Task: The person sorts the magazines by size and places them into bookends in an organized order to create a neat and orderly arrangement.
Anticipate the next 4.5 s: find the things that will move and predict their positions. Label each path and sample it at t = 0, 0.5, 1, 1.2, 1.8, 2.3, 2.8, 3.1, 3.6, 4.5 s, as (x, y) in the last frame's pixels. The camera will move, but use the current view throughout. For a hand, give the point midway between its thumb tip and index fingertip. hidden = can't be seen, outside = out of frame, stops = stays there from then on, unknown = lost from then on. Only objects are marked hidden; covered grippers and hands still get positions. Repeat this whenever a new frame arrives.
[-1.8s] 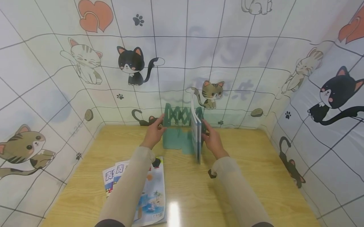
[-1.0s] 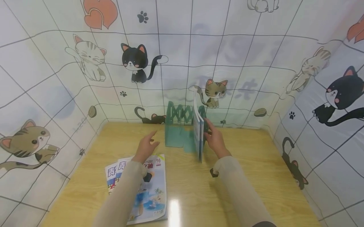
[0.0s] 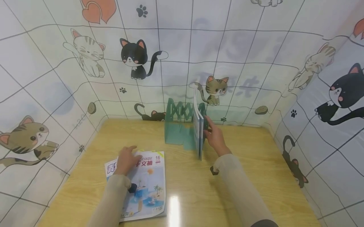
white and light blue magazine: (144, 183) (144, 183) (143, 183) (143, 183) (147, 187) (152, 185) (158, 174) (161, 165) (163, 152) (165, 136)
left hand: (140, 152) (134, 158) (135, 163) (135, 163) (135, 166) (139, 163) (144, 155) (145, 150) (149, 142) (155, 132)

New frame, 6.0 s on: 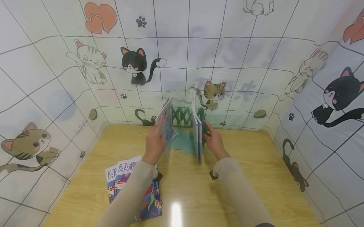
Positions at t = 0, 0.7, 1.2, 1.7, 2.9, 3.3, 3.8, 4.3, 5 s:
left hand: (163, 125) (165, 122) (165, 122) (166, 123) (159, 139) (150, 144) (141, 153) (133, 162) (131, 168)

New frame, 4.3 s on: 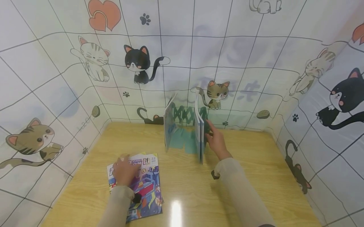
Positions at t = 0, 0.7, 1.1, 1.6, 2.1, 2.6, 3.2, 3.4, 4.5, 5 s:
purple illustrated magazine: (140, 186) (140, 186) (138, 187) (137, 187) (139, 190) (142, 192) (142, 193) (145, 191) (160, 173) (161, 152)
left hand: (135, 160) (132, 166) (133, 166) (132, 166) (132, 167) (136, 166) (141, 165) (144, 163) (150, 149) (153, 142)

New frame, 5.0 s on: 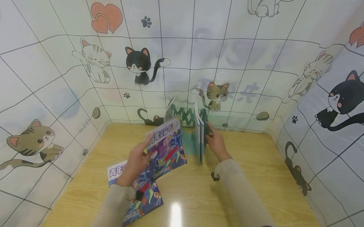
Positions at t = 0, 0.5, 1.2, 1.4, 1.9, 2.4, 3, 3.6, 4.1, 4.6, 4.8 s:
purple illustrated magazine: (166, 150) (164, 139) (165, 134) (165, 132) (165, 130) (166, 128) (166, 126) stops
left hand: (154, 143) (155, 139) (158, 134) (158, 131) (159, 128) (160, 126) (161, 126) (163, 124) stops

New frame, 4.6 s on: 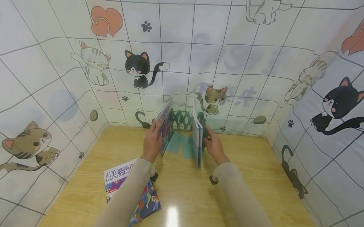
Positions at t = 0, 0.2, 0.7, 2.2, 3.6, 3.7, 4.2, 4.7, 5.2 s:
purple illustrated magazine: (144, 200) (144, 200) (144, 200) (144, 200) (144, 200) (144, 200) (134, 190) (134, 191) (135, 194)
left hand: (162, 126) (162, 127) (162, 133) (135, 155) (126, 172) (126, 172) (124, 172) (118, 174) (119, 176)

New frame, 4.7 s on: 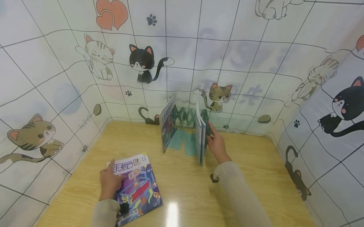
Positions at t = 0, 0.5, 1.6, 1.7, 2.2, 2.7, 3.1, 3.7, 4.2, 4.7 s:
purple illustrated magazine: (136, 187) (137, 191) (141, 190) (141, 189) (145, 183) (150, 174) (156, 164) (161, 154) (166, 143) (169, 139)
left hand: (121, 169) (121, 171) (128, 167) (128, 166) (131, 160) (135, 154) (139, 148) (147, 143) (152, 136) (154, 134)

